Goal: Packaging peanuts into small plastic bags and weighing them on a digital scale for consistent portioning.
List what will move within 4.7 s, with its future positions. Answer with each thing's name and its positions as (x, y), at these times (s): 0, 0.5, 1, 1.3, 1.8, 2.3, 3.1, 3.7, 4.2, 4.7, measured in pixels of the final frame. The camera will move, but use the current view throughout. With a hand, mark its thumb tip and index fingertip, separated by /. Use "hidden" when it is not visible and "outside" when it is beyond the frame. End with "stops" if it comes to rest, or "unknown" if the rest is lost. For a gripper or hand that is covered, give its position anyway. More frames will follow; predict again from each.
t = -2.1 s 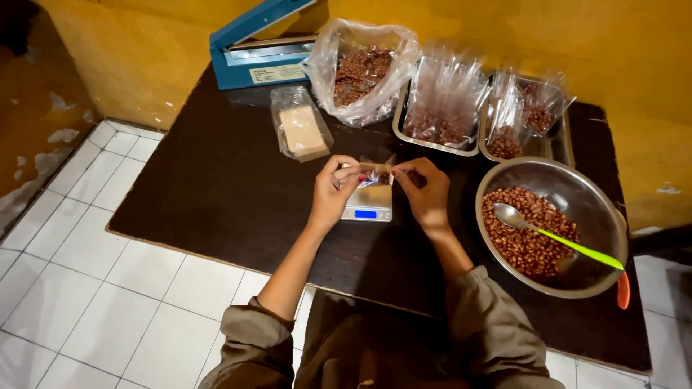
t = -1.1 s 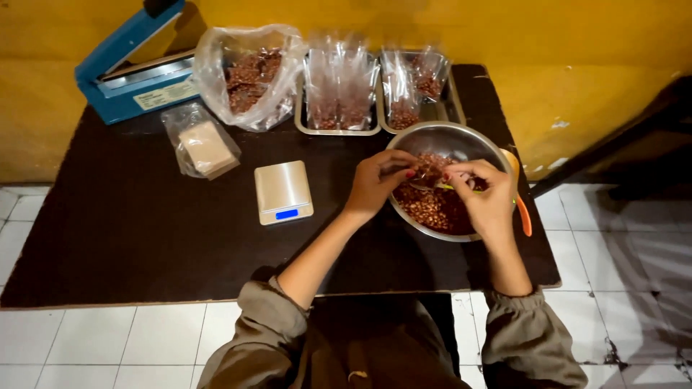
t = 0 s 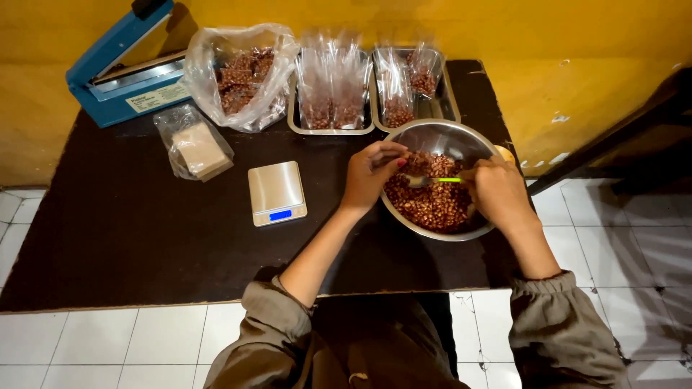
small clear plastic peanut bag: (418, 162) (419, 161) (418, 161) (417, 161) (419, 164) (419, 163) (417, 163) (421, 163) (410, 165) (342, 160)
metal spoon with green handle: (450, 179) (456, 181) (462, 182) (466, 182) (499, 134) (484, 134) (458, 184) (449, 188) stops
left hand: (406, 156)/(407, 145) (407, 158)/(406, 148) (405, 159)/(405, 148) (404, 160)/(406, 149) (405, 164)/(408, 153) (405, 164)/(408, 154) (402, 157)/(402, 145) (406, 159)/(408, 146) (396, 153)/(402, 150) (327, 151)/(333, 147)
right hand: (465, 188)/(473, 177) (471, 187)/(482, 183) (477, 184)/(489, 179) (479, 186)/(482, 181) (525, 144)/(522, 130) (513, 143)/(508, 127) (474, 187)/(474, 184) (438, 170)/(433, 158) (430, 166)/(426, 158) (363, 155)/(360, 152)

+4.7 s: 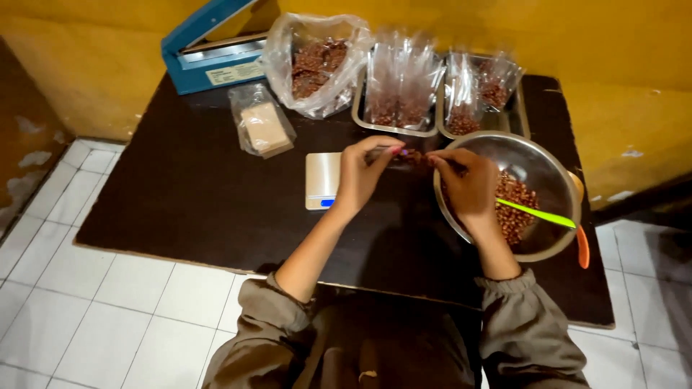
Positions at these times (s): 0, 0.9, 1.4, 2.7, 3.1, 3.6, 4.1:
small clear plastic peanut bag: (412, 158) (328, 169) (329, 174) (328, 174) (328, 174) (329, 175) (330, 169)
left hand: (397, 147)/(405, 144) (314, 165)/(315, 154) (315, 171)/(315, 161) (292, 158)/(302, 150) (305, 165)/(307, 165) (312, 171)/(310, 172) (314, 166)/(312, 164)
right hand: (432, 156)/(429, 153) (343, 164)/(344, 161) (342, 169)/(344, 164) (355, 162)/(356, 162) (349, 164)/(349, 162) (344, 168)/(347, 167) (347, 165)/(349, 162)

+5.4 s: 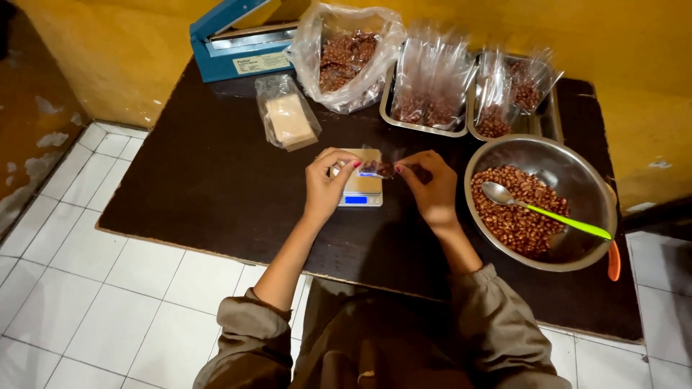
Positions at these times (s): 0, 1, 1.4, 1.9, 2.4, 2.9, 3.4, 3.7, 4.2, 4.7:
small clear plastic peanut bag: (376, 169) (544, 183) (555, 182) (564, 138) (556, 103) (540, 99) (534, 100) (533, 99) (528, 105) (528, 105)
left hand: (360, 160)/(360, 161) (527, 171)/(531, 168) (544, 166)/(548, 164) (554, 123)/(553, 124) (537, 79)/(543, 97) (526, 78)/(532, 88) (529, 74)/(529, 88) (528, 75)/(529, 81) (533, 99)/(526, 91) (499, 143)/(494, 136)
right hand: (397, 165)/(398, 165) (570, 191)/(571, 181) (583, 185)/(584, 176) (594, 142)/(592, 131) (582, 98)/(579, 100) (557, 95)/(553, 98) (546, 101)/(549, 104) (554, 103)/(555, 98) (568, 116)/(570, 108) (534, 167)/(528, 158)

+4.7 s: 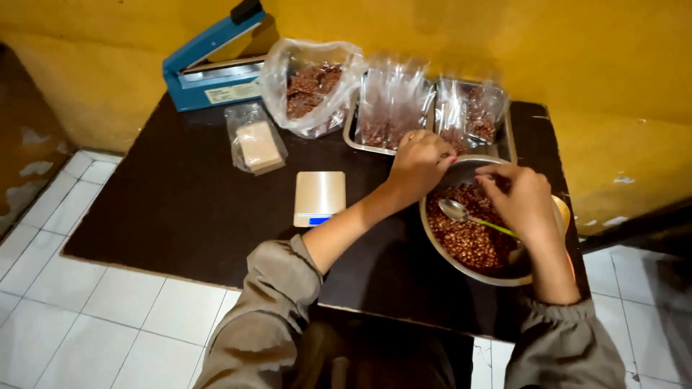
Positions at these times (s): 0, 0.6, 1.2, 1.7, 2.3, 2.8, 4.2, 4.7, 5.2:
metal spoon with green handle: (487, 224) (487, 224) (487, 224) (487, 224) (487, 224) (487, 224) (487, 224) (498, 227) (535, 224)
small clear plastic peanut bag: hidden hidden hidden hidden (258, 178) (320, 169) (507, 206) (479, 200) (475, 199)
left hand: (455, 160)/(450, 153) (345, 167)/(346, 165) (251, 178)/(254, 175) (250, 177)/(252, 174) (242, 164)/(266, 173) (309, 173)/(313, 169) (511, 187)/(506, 185) (492, 180)/(489, 177) (490, 177)/(486, 175)
right hand: (484, 181)/(478, 172) (370, 170)/(369, 169) (279, 170)/(278, 168) (273, 167)/(278, 171) (268, 183)/(268, 182) (329, 185)/(332, 172) (521, 203)/(523, 192) (513, 237)/(515, 231) (550, 232)/(555, 235)

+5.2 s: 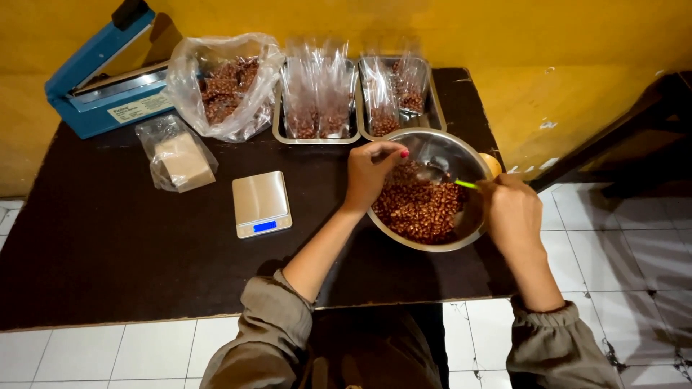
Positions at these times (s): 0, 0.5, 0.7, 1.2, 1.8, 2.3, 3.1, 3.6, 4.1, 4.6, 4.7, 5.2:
metal spoon with green handle: (466, 184) (437, 194) (442, 192) (476, 186) (493, 180) (494, 181) (491, 165) (491, 151) (502, 171) (455, 186) (449, 189) (445, 188)
small clear plastic peanut bag: (403, 172) (400, 169) (399, 169) (413, 184) (410, 195) (413, 197) (432, 180) (429, 173) (412, 167) (406, 161) (403, 159) (399, 161)
left hand: (412, 148)/(409, 146) (408, 145)/(406, 143) (405, 142)/(402, 140) (415, 165)/(416, 165) (422, 179)/(420, 179) (428, 180)/(426, 181) (429, 172)/(441, 166) (424, 165)/(433, 150) (406, 152)/(417, 143) (404, 153)/(408, 139) (401, 152)/(404, 140) (396, 152)/(399, 140)
right hand: (480, 188)/(485, 190) (452, 199)/(447, 195) (461, 197)/(456, 192) (501, 192)/(493, 185) (513, 187)/(512, 179) (520, 188)/(517, 180) (516, 174)/(511, 159) (522, 159)/(515, 144) (524, 179)/(528, 171) (476, 193)/(474, 190) (468, 194)/(467, 191) (467, 192)/(463, 190)

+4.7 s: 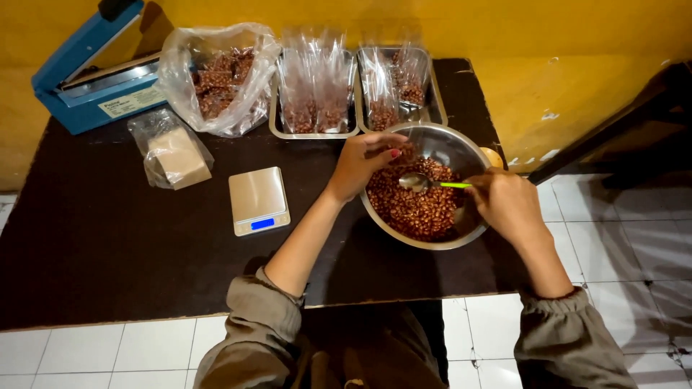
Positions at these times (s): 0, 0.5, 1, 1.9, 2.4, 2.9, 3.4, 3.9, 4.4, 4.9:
metal spoon with green handle: (450, 185) (445, 184) (449, 184) (504, 146) (493, 146) (517, 148) (445, 185) (440, 189) stops
small clear plastic peanut bag: (403, 156) (399, 157) (397, 157) (412, 174) (424, 172) (413, 169) (406, 165) (419, 169) (423, 168) (408, 168)
left hand: (401, 148)/(405, 136) (396, 148)/(400, 135) (394, 151)/(397, 137) (412, 172)/(420, 161) (416, 169)/(433, 158) (403, 154)/(420, 148) (400, 149)/(411, 148) (402, 154)/(416, 147) (407, 157)/(415, 149) (385, 156)/(390, 153)
right hand: (469, 190)/(468, 187) (468, 188)/(464, 186) (472, 187)/(466, 181) (536, 153)/(535, 142) (524, 154)/(521, 138) (543, 159)/(546, 147) (461, 192)/(463, 186) (443, 182)/(441, 169) (443, 165)/(438, 161) (430, 164)/(425, 159)

